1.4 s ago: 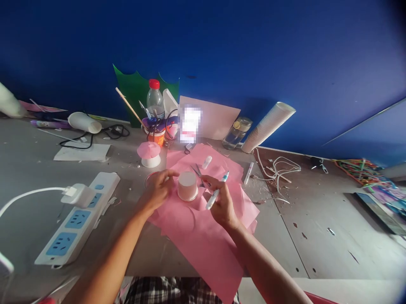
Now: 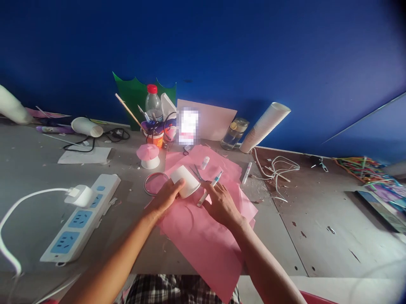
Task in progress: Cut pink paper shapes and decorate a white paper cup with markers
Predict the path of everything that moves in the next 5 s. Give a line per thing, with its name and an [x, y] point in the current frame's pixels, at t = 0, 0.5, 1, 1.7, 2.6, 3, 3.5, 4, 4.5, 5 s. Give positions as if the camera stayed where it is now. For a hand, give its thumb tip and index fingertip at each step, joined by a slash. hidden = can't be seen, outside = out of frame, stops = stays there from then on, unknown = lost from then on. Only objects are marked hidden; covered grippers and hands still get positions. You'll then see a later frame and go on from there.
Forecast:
white paper cup: [185, 182] [187, 183] [190, 186] [194, 194] [201, 203] [198, 202] [198, 201] [197, 202] [198, 202] [198, 196]
white marker with blue band: [210, 188] [212, 186] [228, 178] [224, 177] [238, 185] [228, 197] [228, 200] [229, 201] [230, 199] [231, 196]
left hand: [185, 179]/[187, 186] [188, 180]/[192, 182] [193, 188]/[191, 187] [199, 202]/[197, 188] [198, 201]/[202, 186] [200, 199]/[205, 188] [200, 200]/[205, 186] [200, 201]/[204, 186] [200, 202]/[203, 187] [196, 195]/[201, 183]
right hand: [206, 198]/[200, 187] [208, 197]/[200, 190] [222, 185]/[216, 177] [218, 183]/[216, 174] [246, 183]/[233, 178] [223, 193]/[215, 189] [215, 198]/[215, 195] [215, 195]/[214, 194] [215, 194]/[215, 193] [221, 191]/[219, 192]

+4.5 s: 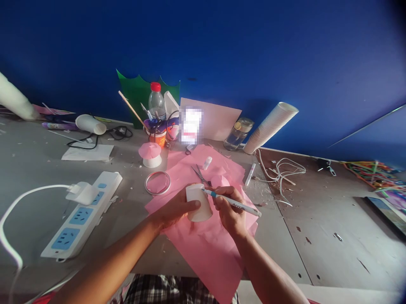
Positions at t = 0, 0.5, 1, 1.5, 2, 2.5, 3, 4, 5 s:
white paper cup: [199, 203] [200, 197] [200, 197] [199, 194] [196, 191] [198, 194] stops
left hand: [201, 203]/[205, 188] [197, 196]/[203, 184] [197, 196]/[202, 181] [196, 194]/[204, 180] [197, 194]/[203, 185] [201, 199]/[206, 184] stops

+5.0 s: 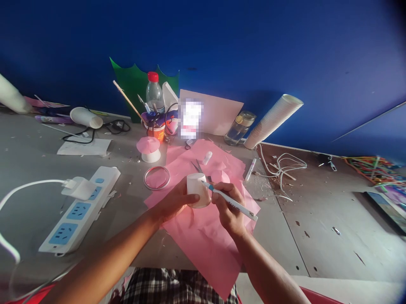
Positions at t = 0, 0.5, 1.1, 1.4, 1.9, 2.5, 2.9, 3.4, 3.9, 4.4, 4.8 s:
white marker with blue band: [231, 201] [230, 200] [231, 196] [232, 194] [235, 197] [230, 202] [228, 201] [232, 198] [240, 193] [233, 196] [229, 201]
left hand: [202, 196]/[205, 178] [201, 197]/[204, 180] [200, 196]/[203, 179] [199, 197]/[204, 181] [199, 195]/[203, 179] [200, 195]/[202, 180] [200, 195]/[202, 180] [199, 194]/[203, 179] [196, 191]/[201, 178] stops
right hand: [215, 193]/[215, 190] [215, 192]/[213, 189] [217, 189]/[216, 186] [218, 188]/[216, 185] [220, 191]/[219, 189] [212, 194]/[211, 191] [212, 194]/[212, 191] [216, 191]/[214, 190] [227, 185]/[223, 180] [221, 189]/[213, 183] [214, 192]/[211, 187]

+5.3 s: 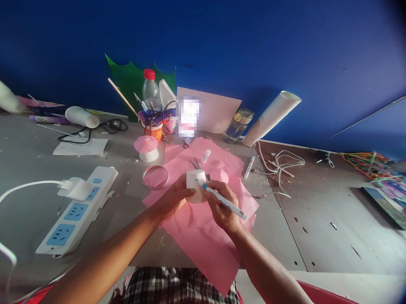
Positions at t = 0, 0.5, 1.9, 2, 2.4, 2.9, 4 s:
white marker with blue band: [223, 200] [228, 198] [230, 194] [230, 194] [229, 193] stops
right hand: [209, 191]/[207, 187] [214, 189]/[211, 186] [217, 188]/[213, 186] [218, 187]/[213, 185] [215, 186]/[212, 184] [214, 186]/[212, 184] [213, 188]/[211, 185]

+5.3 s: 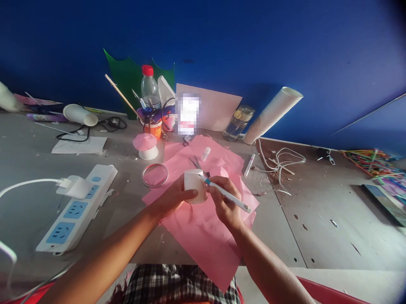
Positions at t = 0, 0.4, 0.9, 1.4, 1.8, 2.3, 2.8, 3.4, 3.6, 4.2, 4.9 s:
right hand: [212, 186]/[210, 183] [213, 187]/[211, 185] [213, 185]/[211, 182] [216, 181]/[213, 180] [215, 183]/[212, 183] [212, 189]/[209, 186] [211, 189]/[208, 187] [216, 183]/[212, 184] [217, 183]/[214, 183] [214, 183]/[212, 182] [219, 183]/[216, 182]

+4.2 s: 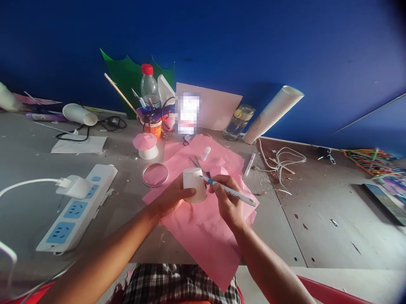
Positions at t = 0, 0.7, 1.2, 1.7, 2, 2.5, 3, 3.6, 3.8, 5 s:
white marker with blue band: [228, 190] [232, 191] [230, 189] [228, 195] [224, 200] [224, 193] [228, 190] [226, 197] [226, 197] [227, 193]
right hand: [215, 183]/[212, 182] [220, 183]/[216, 181] [219, 182]/[213, 174] [217, 188]/[208, 181] [216, 196]/[203, 185] [211, 188]/[209, 184] [215, 184]/[211, 182] [212, 190]/[208, 187] [212, 189]/[209, 187] [214, 186]/[210, 185]

